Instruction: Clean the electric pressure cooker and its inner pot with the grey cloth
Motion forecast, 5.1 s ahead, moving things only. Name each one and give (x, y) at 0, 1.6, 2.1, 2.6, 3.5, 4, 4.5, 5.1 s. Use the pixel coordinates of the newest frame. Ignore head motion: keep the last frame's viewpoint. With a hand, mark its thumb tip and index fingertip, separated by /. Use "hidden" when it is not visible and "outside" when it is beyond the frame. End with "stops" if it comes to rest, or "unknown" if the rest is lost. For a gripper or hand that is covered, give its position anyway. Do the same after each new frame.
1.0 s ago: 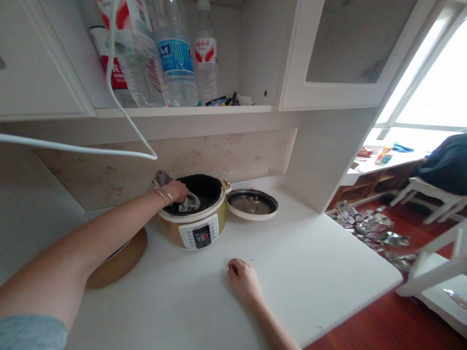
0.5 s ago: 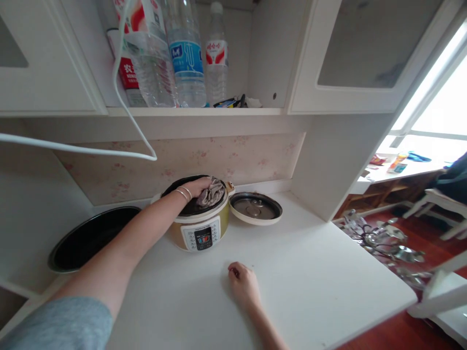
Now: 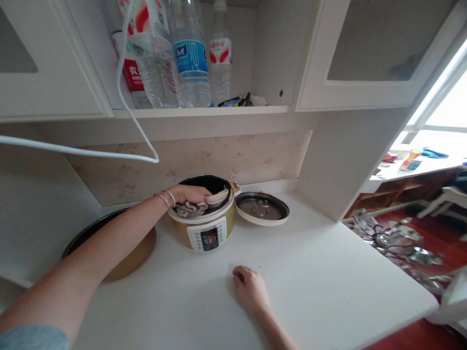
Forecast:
grey patterned cloth: (198, 205) hidden (204, 200) (208, 198) (163, 208) (235, 294) (294, 287) (288, 283)
right hand: (238, 277)/(232, 276) (240, 274)/(233, 274) (240, 275)/(233, 274) (239, 274)/(233, 273) (229, 265)/(227, 256) (249, 267)/(235, 265) (302, 267)/(303, 260) (289, 266)/(286, 255)

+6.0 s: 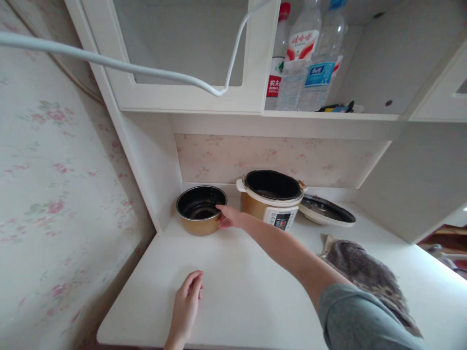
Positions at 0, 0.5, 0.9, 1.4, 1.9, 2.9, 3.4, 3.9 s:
gold inner pot with black lining: (201, 209) (202, 211) (238, 161) (275, 173) (273, 183) (269, 186) stops
cream and brown cooker lid: (327, 211) (327, 211) (327, 211) (327, 211) (327, 211) (330, 206) (329, 202) (327, 197)
left hand: (203, 277)/(204, 274) (204, 277)/(205, 274) (209, 278)/(209, 275) (214, 275)/(212, 273) (214, 273)/(212, 272) (213, 271)/(212, 270) stops
right hand: (218, 206)/(217, 215) (219, 207)/(217, 210) (263, 163)/(260, 166) (295, 173)/(293, 177) (299, 182)/(298, 183) (320, 209)/(316, 210) (336, 203)/(320, 203) (341, 198)/(332, 198)

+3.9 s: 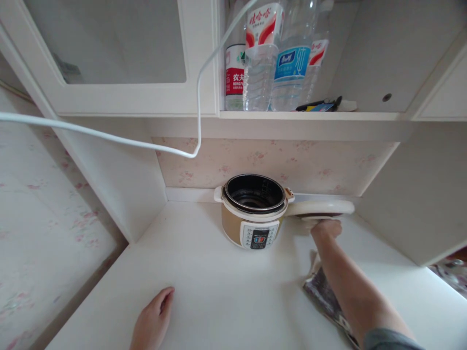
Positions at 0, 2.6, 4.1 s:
cream and brown cooker lid: (319, 209) (252, 191) (251, 192)
left hand: (171, 295)/(174, 292) (188, 257)/(191, 256) unknown
right hand: (332, 212)/(324, 211) (243, 171)/(249, 169) (242, 175)/(245, 172)

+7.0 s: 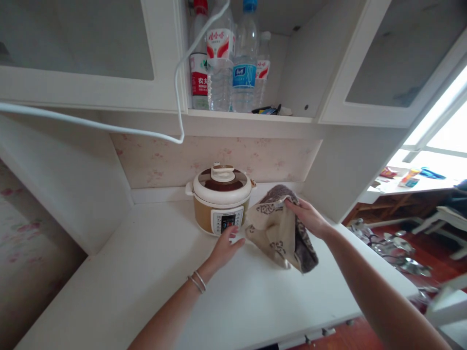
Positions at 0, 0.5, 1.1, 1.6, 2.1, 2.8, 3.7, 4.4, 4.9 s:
grey patterned cloth: (283, 230) (283, 247) (263, 235) (305, 198) (299, 257) (282, 247) (267, 228) (198, 191) (228, 183)
left hand: (245, 240)/(239, 229) (258, 222)/(255, 210) (269, 193)/(267, 190) (275, 156)/(272, 151) (266, 241)/(264, 240) (286, 277)/(286, 254) (256, 210)/(271, 218) (196, 185)/(186, 175) (255, 194)/(248, 180)
right hand: (285, 201)/(279, 200) (286, 224)/(276, 222) (286, 248)/(282, 254) (348, 170)/(344, 172) (337, 266)/(344, 275) (303, 253)/(298, 243) (283, 215)/(267, 218) (267, 227)/(262, 222) (262, 243)/(257, 245)

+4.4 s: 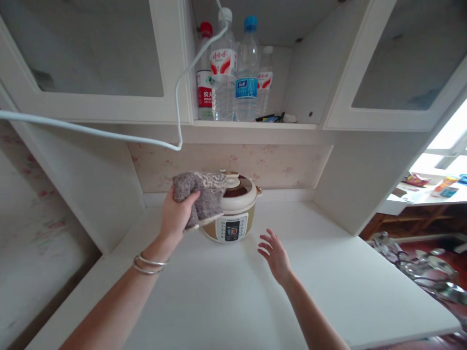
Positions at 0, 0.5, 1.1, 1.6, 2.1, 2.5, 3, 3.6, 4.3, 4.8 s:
grey patterned cloth: (200, 196) (229, 189) (229, 190) (201, 182) (242, 168) (250, 180) (202, 182) (241, 174) (201, 190) (216, 197)
left hand: (199, 191)/(190, 181) (258, 201)/(252, 186) (257, 199)/(257, 185) (209, 166)/(208, 169) (249, 167)/(246, 168) (267, 201)/(266, 199) (208, 172)/(207, 173) (265, 188)/(260, 188) (200, 180)/(200, 179) (242, 216)/(245, 203)
right hand: (271, 236)/(267, 230) (267, 252)/(261, 254) (263, 254)/(259, 258) (257, 254)/(253, 258) (262, 249)/(257, 256) (262, 251)/(258, 258) (257, 251)/(253, 258) (259, 252)/(255, 258) (255, 253)/(252, 259) (254, 255)/(251, 261)

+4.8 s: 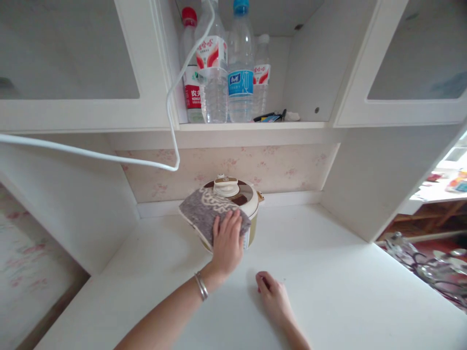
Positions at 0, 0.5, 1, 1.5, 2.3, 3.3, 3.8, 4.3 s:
grey patterned cloth: (210, 214) (264, 226) (278, 286) (355, 310) (333, 301) (335, 298) (329, 284) (329, 284)
cream and brown cooker lid: (233, 194) (233, 194) (233, 194) (233, 194) (250, 196) (298, 193) stops
gold electric pressure cooker body: (230, 231) (230, 231) (230, 231) (230, 231) (249, 230) (293, 225) stops
left hand: (242, 233)/(245, 217) (273, 249)/(278, 244) (275, 266)/(289, 268) (189, 228)/(194, 227) (222, 224)/(218, 216) (224, 276)/(227, 280) (212, 283)/(213, 290) (216, 293)/(220, 296)
right hand: (259, 276)/(255, 282) (264, 278)/(260, 283) (291, 273)/(292, 263) (376, 316)/(394, 317) (356, 314)/(364, 307) (352, 312)/(367, 301) (228, 301)/(226, 282) (228, 302)/(228, 284)

